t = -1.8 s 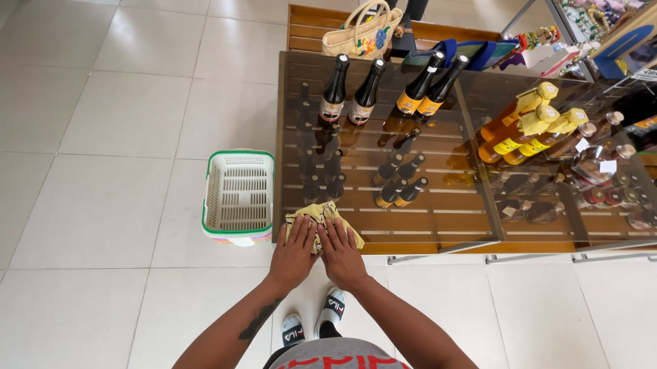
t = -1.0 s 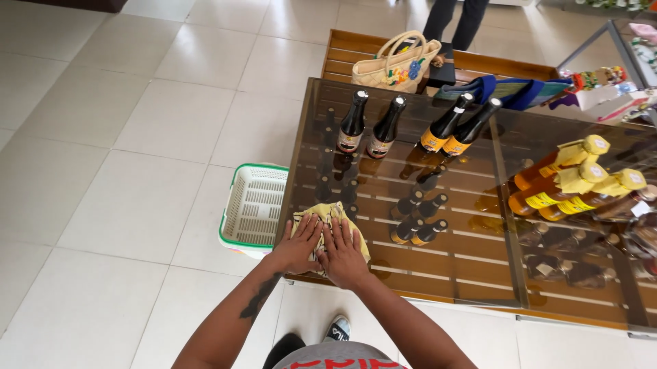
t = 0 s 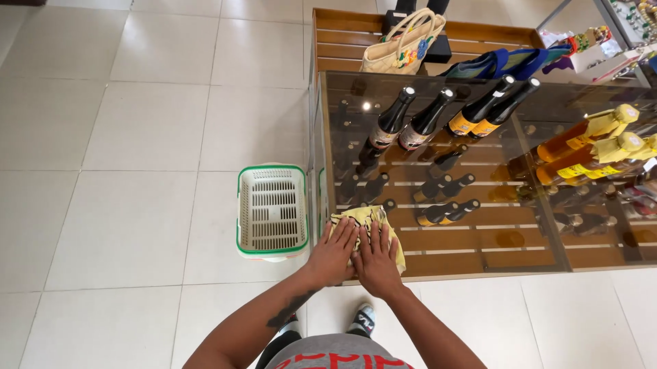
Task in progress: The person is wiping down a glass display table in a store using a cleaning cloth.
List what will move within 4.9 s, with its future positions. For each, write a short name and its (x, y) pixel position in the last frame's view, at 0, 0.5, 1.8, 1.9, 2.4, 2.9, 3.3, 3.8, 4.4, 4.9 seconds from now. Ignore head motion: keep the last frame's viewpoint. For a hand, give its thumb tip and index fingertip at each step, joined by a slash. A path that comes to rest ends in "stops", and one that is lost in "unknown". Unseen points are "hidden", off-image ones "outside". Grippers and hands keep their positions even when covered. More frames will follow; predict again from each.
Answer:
yellow patterned cleaning cloth: (365, 234) (363, 211) (349, 185) (351, 184) (352, 176) (339, 163) (341, 154) (352, 147) (348, 144) (348, 143)
left hand: (354, 264)/(355, 227) (356, 243)/(355, 205) (327, 208)/(345, 176) (328, 206)/(345, 174) (324, 196)/(346, 166) (311, 176)/(337, 152) (315, 167)/(339, 145) (326, 156)/(349, 138) (320, 143)/(347, 131) (320, 138)/(345, 133)
right hand: (355, 253)/(364, 227) (353, 232)/(361, 206) (331, 193)/(351, 180) (332, 191)/(352, 179) (332, 185)/(353, 174) (325, 172)/(346, 164) (325, 160)/(347, 154) (334, 150)/(356, 148) (332, 142)/(354, 144) (333, 142)/(354, 145)

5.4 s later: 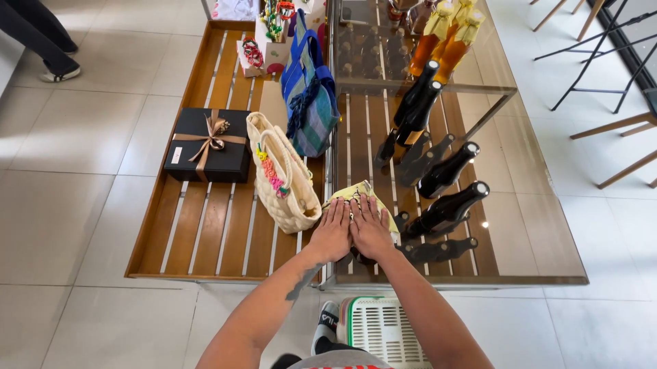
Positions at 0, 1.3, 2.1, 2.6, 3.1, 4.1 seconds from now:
yellow patterned cleaning cloth: (359, 205) (358, 224) (337, 192) (303, 188) (321, 158) (307, 143)
cream woven handbag with colorful flowers: (282, 177) (282, 177) (271, 151) (270, 155) (271, 158) (270, 162)
left hand: (349, 231)/(344, 204) (332, 247)/(344, 224) (300, 196)/(274, 173) (301, 206)/(277, 181) (301, 203)/(273, 180) (296, 198)/(268, 170)
right hand: (352, 222)/(354, 201) (332, 244)/(345, 212) (326, 208)/(318, 194) (309, 195)/(304, 185) (324, 160)/(329, 142) (310, 150)/(311, 131)

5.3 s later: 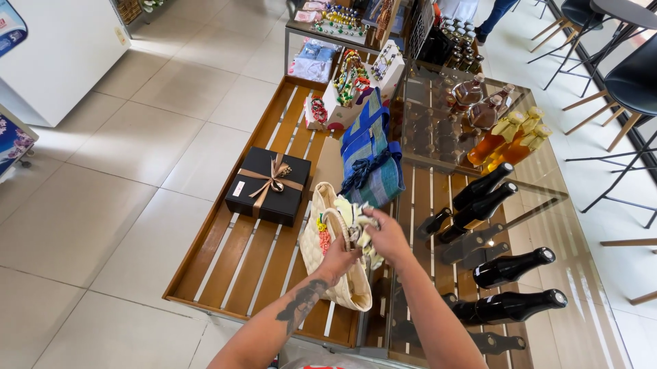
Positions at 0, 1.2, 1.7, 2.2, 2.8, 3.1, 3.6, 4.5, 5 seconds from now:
yellow patterned cleaning cloth: (359, 228) (357, 239) (360, 231) (353, 241) (353, 233) (359, 230) (354, 237) (362, 223) (354, 235)
left hand: (362, 250)/(357, 236) (361, 252)/(361, 240) (350, 229)/(364, 235) stops
right hand: (365, 228)/(361, 213) (360, 243)/(352, 232) (367, 241)/(361, 225) (362, 260)/(359, 237) (361, 251)/(356, 232) (366, 239)/(363, 222) (362, 248)/(359, 228) (369, 230)/(368, 212) (361, 240)/(354, 224)

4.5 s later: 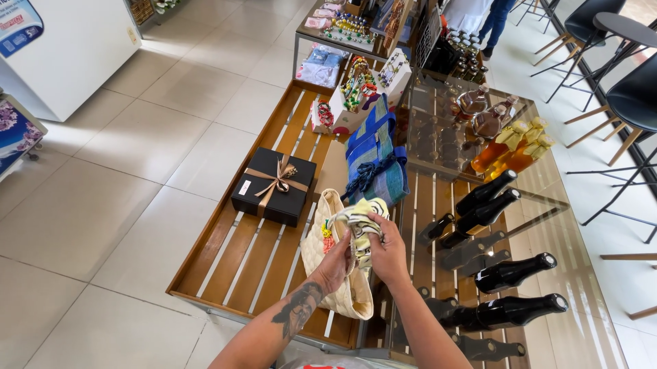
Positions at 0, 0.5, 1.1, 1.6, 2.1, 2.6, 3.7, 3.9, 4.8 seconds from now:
yellow patterned cleaning cloth: (363, 225) (355, 237) (358, 232) (366, 238) (361, 197) (351, 231) (382, 201) (372, 233) (374, 198)
left hand: (346, 231)/(364, 239) (347, 230)/(359, 238) (350, 230)/(364, 238) (354, 237)/(357, 233) (356, 245)/(358, 244) (354, 240)/(357, 232) (350, 221)/(361, 228) (350, 221)/(362, 228) (358, 236)/(363, 231)
right hand: (370, 232)/(370, 214) (362, 242)/(356, 226) (360, 250)/(358, 229) (373, 240)/(373, 224) (364, 198)/(367, 184) (355, 233)/(349, 220) (381, 218)/(383, 200) (378, 228)/(373, 213) (382, 204)/(379, 187)

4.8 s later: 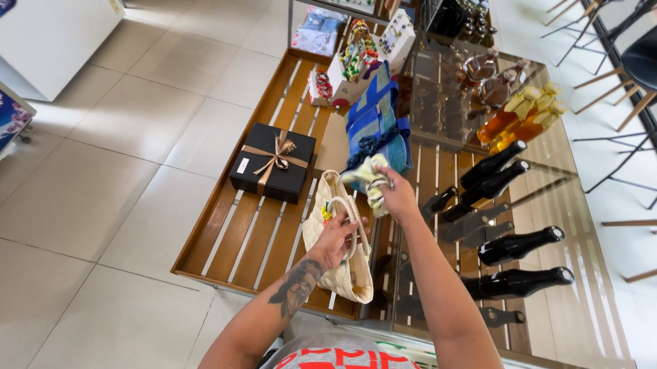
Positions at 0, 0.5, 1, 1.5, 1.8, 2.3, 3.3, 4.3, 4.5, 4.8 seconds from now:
yellow patterned cleaning cloth: (371, 180) (390, 189) (366, 214) (371, 215) (382, 195) (363, 230) (348, 196) (410, 252) (391, 253) (383, 237)
left hand: (356, 221)/(360, 214) (354, 218)/(357, 211) (354, 218)/(359, 209) (365, 219)/(361, 194) (381, 215)/(378, 184) (354, 223)/(330, 202) (354, 223)/(355, 210) (401, 253)/(400, 217) (391, 286)/(407, 251) (380, 275)/(393, 241)
right hand: (379, 186)/(375, 168) (397, 204)/(399, 183) (372, 227)/(366, 210) (373, 222)/(368, 201) (377, 210)/(385, 189) (358, 235)/(363, 210) (359, 196)/(357, 175) (411, 272)/(421, 255) (391, 288)/(396, 258) (381, 271)/(390, 240)

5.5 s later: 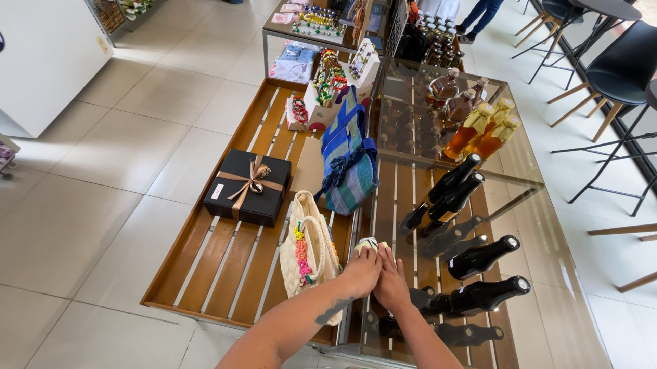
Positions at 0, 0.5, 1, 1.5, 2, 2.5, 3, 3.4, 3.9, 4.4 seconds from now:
yellow patterned cleaning cloth: (369, 251) (370, 282) (371, 278) (369, 263) (373, 259) (378, 260) (378, 261) (378, 261) (379, 279) (380, 271)
left hand: (369, 277)/(376, 253) (374, 315)/(389, 284) (376, 321)/(389, 280) (369, 305)/(385, 263) (372, 311)/(386, 259) (370, 301)/(385, 263) (370, 303)/(387, 265) (369, 304)/(387, 264) (370, 325)/(389, 284) (380, 318)/(394, 277)
right hand: (373, 276)/(372, 249) (381, 316)/(381, 288) (379, 312)/(380, 290) (372, 292)/(378, 263) (374, 287)/(378, 260) (378, 291)/(382, 262) (377, 292)/(381, 265) (377, 294)/(380, 266) (382, 314)/(381, 287) (385, 308)/(389, 279)

